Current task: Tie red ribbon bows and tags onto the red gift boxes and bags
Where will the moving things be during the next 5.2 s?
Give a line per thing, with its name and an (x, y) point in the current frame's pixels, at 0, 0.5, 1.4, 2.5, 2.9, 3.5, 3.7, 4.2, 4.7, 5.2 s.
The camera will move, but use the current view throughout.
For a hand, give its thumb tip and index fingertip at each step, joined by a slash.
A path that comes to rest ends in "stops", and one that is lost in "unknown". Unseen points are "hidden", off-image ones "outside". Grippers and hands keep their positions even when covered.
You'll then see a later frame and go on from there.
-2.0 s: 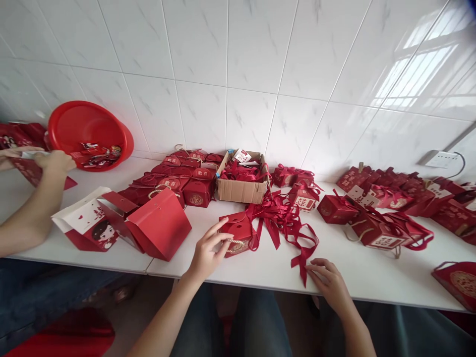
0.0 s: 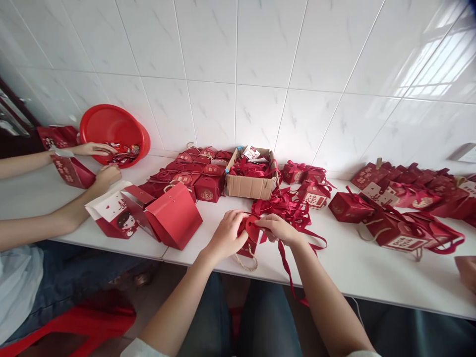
red gift box with rope handle: (249, 238) (248, 238) (245, 239) (248, 239) (249, 237) (249, 237) (246, 225) (250, 211) (244, 220) (242, 224)
red satin ribbon: (283, 256) (281, 255) (271, 263) (271, 263) (255, 230) (252, 225) (250, 214) (247, 211) (237, 226) (235, 230)
left hand: (245, 229)/(252, 219) (245, 222)/(248, 225) (230, 220)/(226, 214) (234, 220)/(234, 226) (213, 233)/(208, 235) (231, 235)/(232, 226) (221, 224)/(227, 215) (255, 230)/(236, 209) (245, 231)/(235, 213) (242, 236)/(234, 217)
right hand: (253, 221)/(270, 231) (251, 221)/(264, 229) (243, 216)/(245, 225) (249, 220)/(247, 218) (263, 258)/(256, 264) (272, 249)/(268, 245) (280, 238)/(285, 224) (269, 211)/(267, 208) (266, 226)/(262, 225) (262, 218)/(259, 214)

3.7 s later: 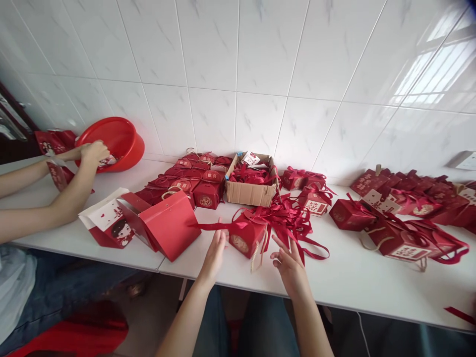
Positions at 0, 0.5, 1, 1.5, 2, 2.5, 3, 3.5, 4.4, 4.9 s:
red gift box with rope handle: (247, 234) (251, 220) (245, 229) (243, 233) (233, 252) (233, 256) stops
red satin ribbon: (251, 222) (248, 219) (238, 234) (236, 239) (234, 240) (235, 238) (238, 238) (237, 239) (237, 211) (238, 222)
left hand: (222, 233)/(228, 222) (256, 239)/(237, 216) (246, 241)/(236, 221) (243, 246)/(235, 226) (214, 235)/(225, 228) (207, 228)/(219, 228) (207, 223)/(217, 220) (210, 217)/(222, 215) (241, 218)/(246, 199) (225, 232)/(225, 208)
right hand: (283, 248)/(287, 233) (271, 220)/(269, 216) (268, 235)/(264, 233) (263, 227)/(261, 222) (259, 258)/(254, 258) (274, 240)/(275, 243) (267, 232)/(269, 227) (260, 226)/(262, 227) (234, 207)/(239, 223) (240, 195)/(237, 213)

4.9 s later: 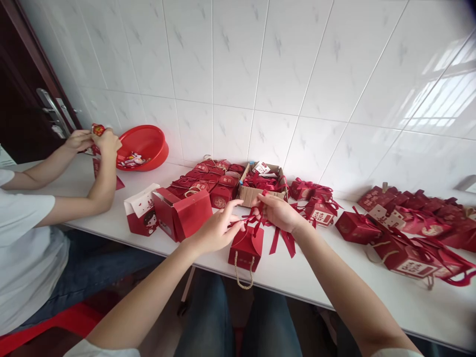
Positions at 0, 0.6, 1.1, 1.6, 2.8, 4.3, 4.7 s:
red gift box with rope handle: (246, 247) (246, 247) (246, 247) (246, 247) (259, 244) (251, 242) (250, 242)
red satin ribbon: (254, 216) (256, 212) (256, 220) (254, 234) (257, 228) (250, 235) (249, 235)
left hand: (244, 223)/(244, 204) (260, 203)/(262, 207) (239, 211)/(235, 216) (230, 230)/(224, 234) (251, 220)/(251, 233) (230, 229)/(232, 234) (228, 234)/(234, 230)
right hand: (257, 194)/(254, 209) (260, 213)/(254, 219) (285, 213)/(272, 218) (301, 232)/(308, 257) (267, 221)/(268, 228) (269, 239)/(270, 241) (268, 242)/(267, 237)

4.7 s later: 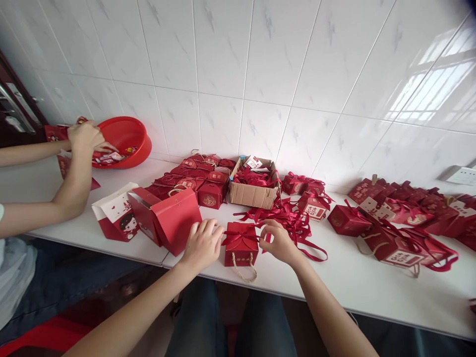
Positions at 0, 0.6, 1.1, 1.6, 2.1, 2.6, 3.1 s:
red gift box with rope handle: (241, 245) (303, 249) (421, 279) stops
red satin ribbon: (241, 236) (308, 239) (427, 270) stops
small dark red gift box with bow: (347, 220) (347, 220) (347, 220) (347, 220) (339, 216) (324, 202) (312, 191)
left hand: (218, 237)/(224, 232) (223, 245)/(226, 230) stops
right hand: (260, 243)/(259, 238) (309, 261)/(324, 228) (377, 269)/(453, 294) (342, 244)/(344, 243) (345, 223)/(349, 224) unknown

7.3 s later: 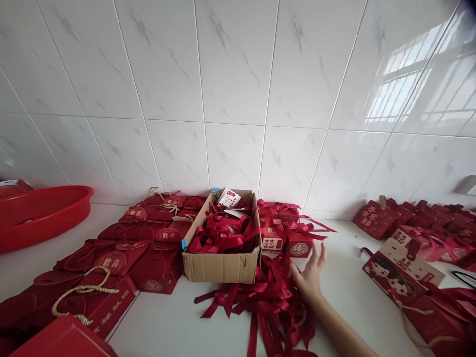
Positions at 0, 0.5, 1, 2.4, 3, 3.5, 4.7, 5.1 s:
bunch of loose red ribbons: (269, 297) (269, 297) (268, 291) (256, 305) (267, 314) (260, 329) (259, 330) (257, 334)
plain red paper gift bag: (67, 341) (67, 341) (67, 341) (67, 341) (67, 341) outside (148, 348) (147, 349)
right hand: (292, 257)/(311, 240) (278, 265)/(279, 251) (288, 247)/(289, 241) (261, 303)/(263, 292) (271, 309)/(274, 313) (278, 337)/(274, 334) (273, 340)/(272, 338) (276, 341)/(274, 339)

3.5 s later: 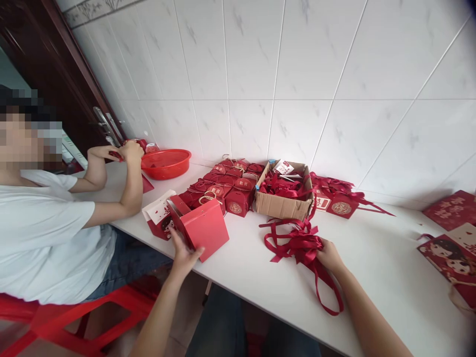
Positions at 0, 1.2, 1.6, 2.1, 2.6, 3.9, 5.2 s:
bunch of loose red ribbons: (300, 245) (299, 245) (298, 246) (300, 245) (299, 246) (304, 241) (318, 244)
plain red paper gift bag: (205, 229) (240, 225) (240, 225) (261, 226) (267, 226) stops
plain red paper gift bag: (178, 215) (215, 225) (220, 225) (243, 223) (249, 220) stops
red and white cartoon gift bag: (159, 215) (159, 215) (159, 215) (159, 215) (165, 215) (232, 213) (232, 213)
red gift box with rope handle: (210, 196) (210, 196) (210, 196) (210, 196) (210, 196) (210, 196) (239, 263)
left hand: (198, 241)/(170, 223) (218, 251)/(218, 251) (222, 246)/(210, 234) (238, 240)/(237, 236) (168, 218)/(150, 213) unknown
right hand: (314, 249)/(311, 248) (310, 251)/(309, 251) (312, 252)/(310, 251) (312, 251)/(310, 251) (310, 251)/(308, 251) (315, 245)/(312, 230) (332, 262)/(340, 250)

